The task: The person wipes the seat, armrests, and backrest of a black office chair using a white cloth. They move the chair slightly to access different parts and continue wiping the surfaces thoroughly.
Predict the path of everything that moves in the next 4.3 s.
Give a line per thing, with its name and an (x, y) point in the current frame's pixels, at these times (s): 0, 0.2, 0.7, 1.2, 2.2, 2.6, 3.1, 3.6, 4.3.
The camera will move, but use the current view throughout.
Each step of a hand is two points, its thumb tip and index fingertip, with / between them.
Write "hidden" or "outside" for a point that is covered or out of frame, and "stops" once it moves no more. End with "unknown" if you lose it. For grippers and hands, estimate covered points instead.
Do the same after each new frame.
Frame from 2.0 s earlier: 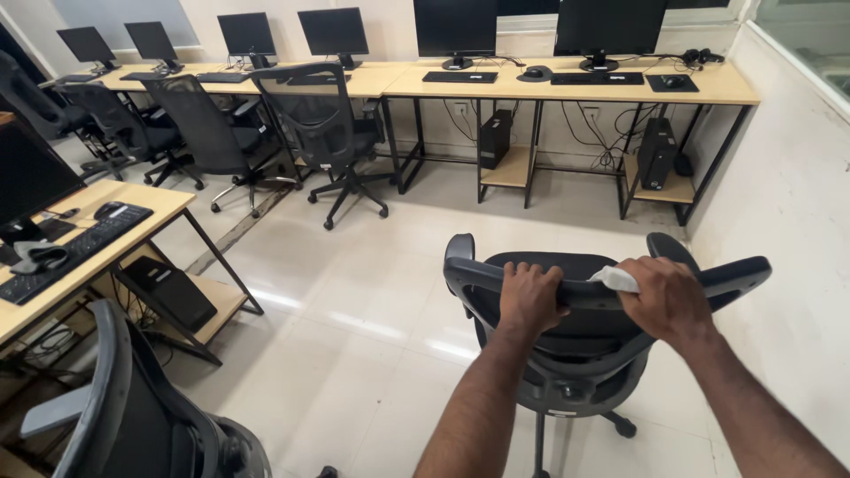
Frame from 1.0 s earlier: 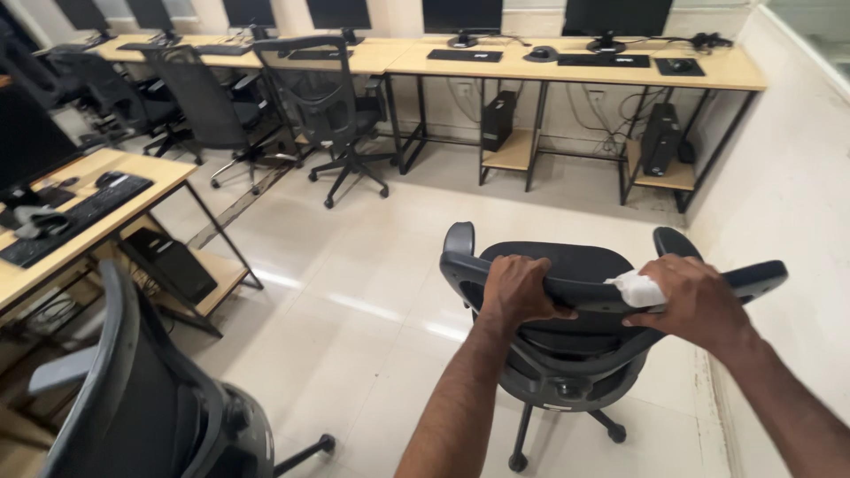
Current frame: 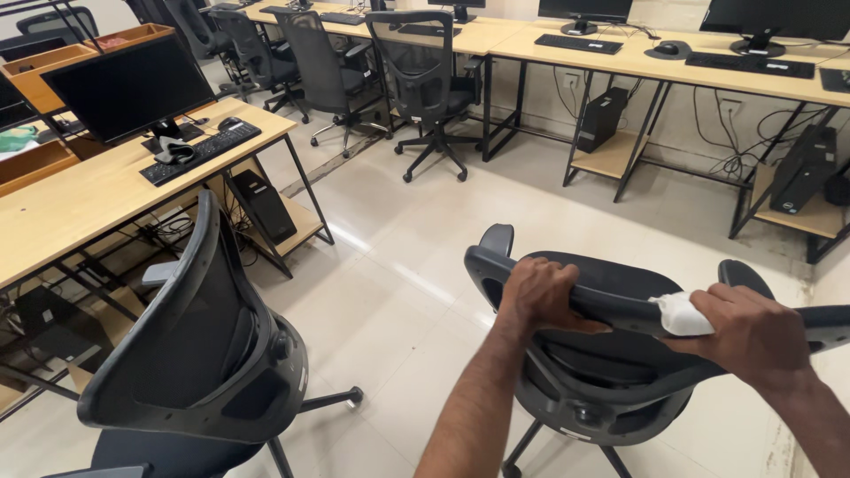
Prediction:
black mesh office chair: (608, 361) (595, 348) (556, 292) (530, 266) (509, 201) (503, 178) (503, 155) (506, 142) (489, 143)
white cloth: (681, 313) (658, 300) (595, 251) (568, 226) (530, 162) (527, 144) (524, 124) (532, 115) (523, 118)
left hand: (601, 331)/(562, 292) (584, 317)/(547, 281) (536, 275)/(516, 227) (516, 251)/(500, 207) (490, 191)/(476, 156) (491, 167)/(479, 137) (491, 144)/(481, 117) (498, 135)/(484, 113) (490, 142)/(469, 127)
right hand: (662, 336)/(695, 306) (639, 321)/(671, 295) (584, 269)/(608, 246) (556, 244)/(582, 223) (521, 177)/(539, 158) (520, 157)/(535, 139) (518, 135)/(533, 119) (526, 128)/(537, 110) (516, 131)/(526, 111)

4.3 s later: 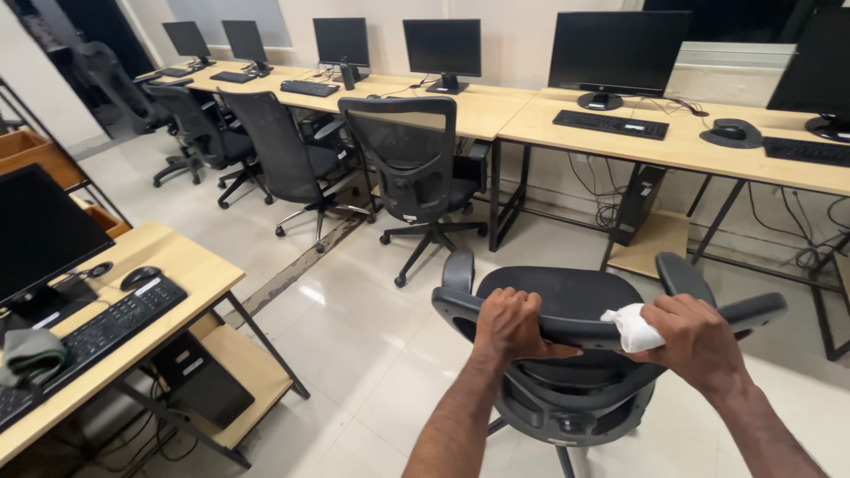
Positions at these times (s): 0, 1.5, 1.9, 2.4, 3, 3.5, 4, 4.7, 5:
black mesh office chair: (574, 365) (527, 286) (522, 258) (526, 225) (542, 194) (547, 188) (538, 191) (537, 194) (542, 187)
white cloth: (636, 328) (564, 243) (557, 216) (554, 191) (580, 163) (582, 157) (579, 166) (578, 163) (575, 154)
left hand: (574, 362)/(527, 320) (513, 267)/(496, 225) (510, 239)/(494, 202) (512, 213)/(499, 178) (539, 180)/(524, 154) (541, 173)/(525, 152) (541, 186)/(518, 168) (534, 182)/(520, 158) (534, 176)/(526, 149)
right hand: (624, 351)/(643, 319) (552, 261)/(574, 240) (546, 232)/(567, 212) (546, 205)/(563, 187) (572, 180)/(588, 156) (575, 173)/(589, 150) (572, 180)/(587, 162) (571, 178)/(586, 159) (566, 170)/(585, 153)

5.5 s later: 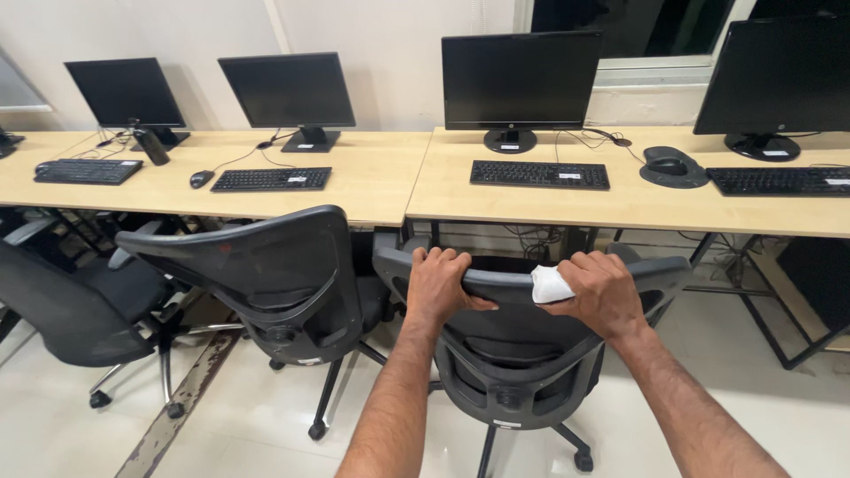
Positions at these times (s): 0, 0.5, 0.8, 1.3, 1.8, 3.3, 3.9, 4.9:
black mesh office chair: (518, 345) (517, 341) (523, 342) (524, 336) (531, 346) (539, 344) (541, 349) (558, 345)
white cloth: (550, 284) (546, 282) (578, 262) (583, 264) (574, 269) (582, 268) (578, 263) (459, 356)
left hand: (491, 313)/(465, 265) (510, 308)/(484, 265) (523, 305)/(498, 275) (523, 300)/(503, 266) (515, 301)/(493, 258) (504, 295)/(495, 252) (504, 323)/(491, 261) (454, 422)/(431, 385)
right hand: (545, 308)/(566, 281) (540, 309)/(558, 277) (555, 314)/(576, 268) (552, 310)/(578, 265) (556, 304)/(564, 266) (558, 304)/(570, 268) (570, 301)/(568, 269) (476, 407)/(462, 383)

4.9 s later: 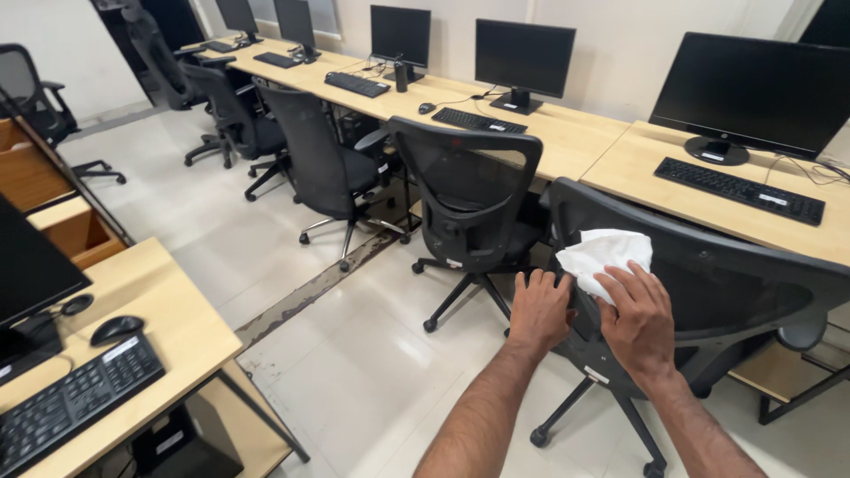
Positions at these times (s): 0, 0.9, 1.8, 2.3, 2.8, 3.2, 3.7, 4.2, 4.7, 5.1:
white cloth: (604, 258) (581, 354) outside outside outside hidden hidden hidden hidden hidden
left hand: (572, 318)/(565, 284) (552, 401)/(539, 365) outside outside outside unknown
right hand: (601, 300)/(599, 276) (583, 409)/(575, 380) outside outside outside unknown

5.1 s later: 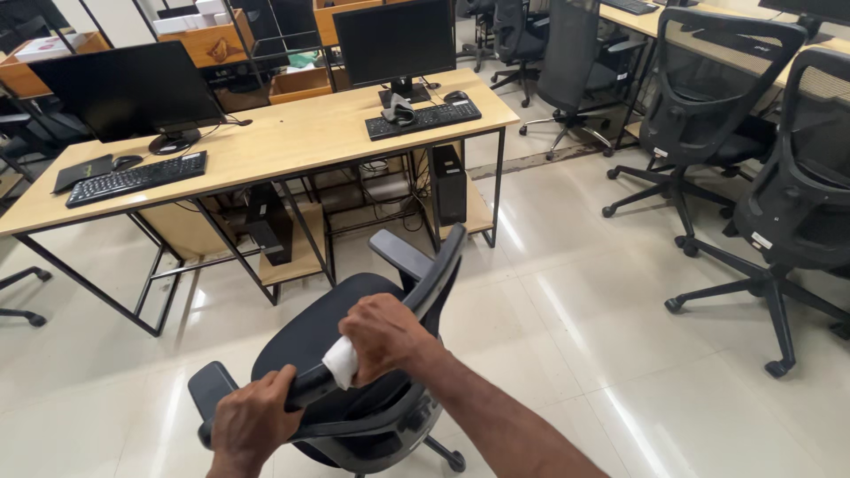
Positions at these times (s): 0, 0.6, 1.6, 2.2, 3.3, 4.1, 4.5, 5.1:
black mesh office chair: (352, 385) (381, 359) (389, 338) (384, 339) (375, 343) (380, 338) (380, 339) (385, 349)
white cloth: (341, 361) (388, 323) (419, 281) (397, 272) (425, 252) (437, 240) (447, 232) (396, 279)
left hand: (297, 400)/(288, 374) (331, 360)/(328, 331) (349, 325)/(329, 308) (369, 318)/(339, 293) (372, 321)/(331, 303) (364, 324)/(330, 302) (363, 326)/(324, 306) (359, 336)/(319, 299)
right hand: (362, 376)/(359, 343) (389, 343)/(399, 305) (411, 312)/(429, 267) (380, 303)/(384, 272) (385, 274)/(401, 265) (391, 253)/(411, 251) (432, 260)/(439, 230) (370, 317)/(374, 283)

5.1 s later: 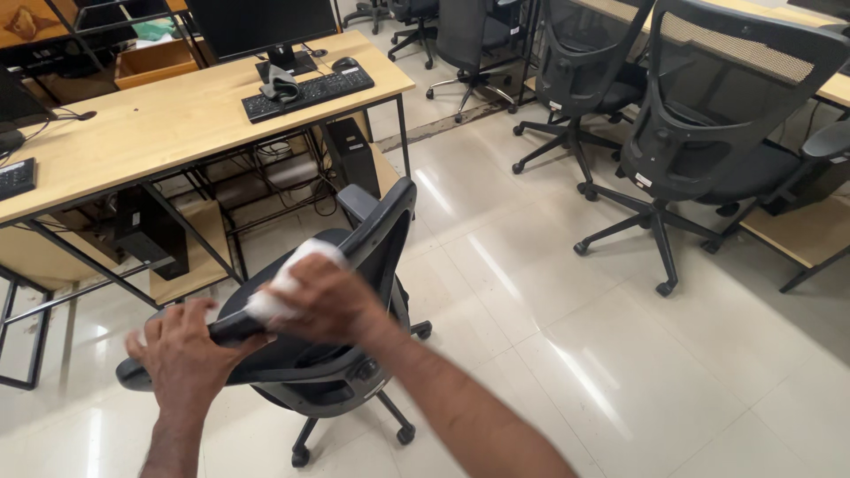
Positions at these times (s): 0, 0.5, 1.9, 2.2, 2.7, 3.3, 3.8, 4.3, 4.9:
black mesh office chair: (319, 339) (321, 315) (328, 308) (308, 326) (318, 327) (309, 325) (305, 314) (287, 313) (260, 300)
white cloth: (295, 276) (227, 312) (265, 265) (334, 216) (307, 234) (353, 211) (292, 279) (286, 295) (290, 357)
left hand: (267, 342)/(212, 311) (129, 329)/(124, 314) (241, 336)/(205, 308) (228, 335)/(190, 309) (301, 293)/(269, 281) (252, 314)/(210, 330) (228, 297)/(139, 341) (184, 299)/(110, 320) (161, 323)/(108, 320)
right hand: (270, 323)/(270, 284) (170, 364)/(178, 319) (237, 325)/(229, 289) (313, 251)/(312, 228) (296, 276)/(293, 248) (327, 235)/(334, 228) (267, 309)/(276, 277) (298, 309)/(306, 290) (314, 367)/(286, 358)

